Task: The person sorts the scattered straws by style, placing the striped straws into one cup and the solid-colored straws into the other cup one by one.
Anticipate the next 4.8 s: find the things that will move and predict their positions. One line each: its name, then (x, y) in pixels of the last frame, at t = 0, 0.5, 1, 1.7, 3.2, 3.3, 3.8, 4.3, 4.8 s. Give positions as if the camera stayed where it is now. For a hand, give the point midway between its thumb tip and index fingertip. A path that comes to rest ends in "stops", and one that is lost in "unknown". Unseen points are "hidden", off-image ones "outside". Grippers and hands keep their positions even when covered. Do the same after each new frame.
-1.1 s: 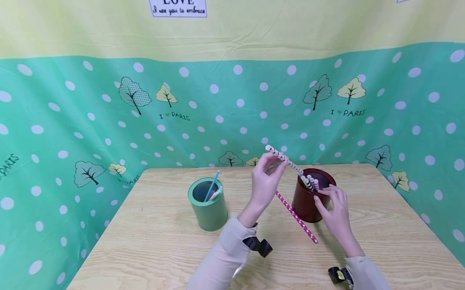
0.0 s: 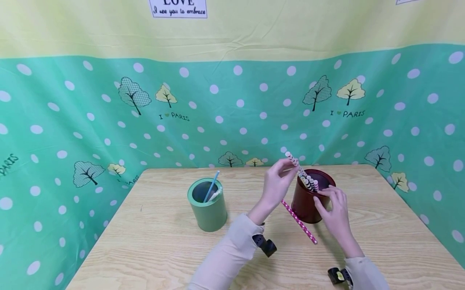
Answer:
white patterned straw: (298, 167) (306, 177) hidden hidden hidden hidden hidden hidden hidden
pink straw with white pattern: (296, 217) (296, 217) (296, 217) (296, 217) (295, 217) (295, 217) (291, 219) stops
left hand: (297, 166) (297, 172) (292, 188) (294, 206) (294, 220) (294, 220) (291, 224) stops

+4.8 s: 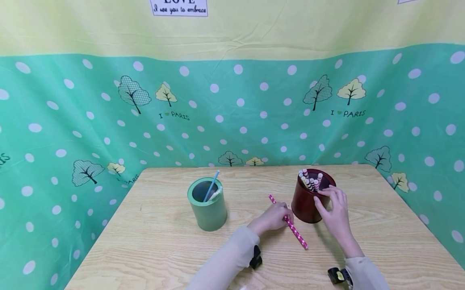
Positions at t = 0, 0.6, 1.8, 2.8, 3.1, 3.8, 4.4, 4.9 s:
pink straw with white pattern: (288, 221) (289, 217) (293, 206) (281, 177) (279, 170) (288, 163) (296, 167) (300, 168)
left hand: (289, 226) (291, 223) (292, 208) (281, 179) (278, 172) (286, 164) (295, 166) (298, 168)

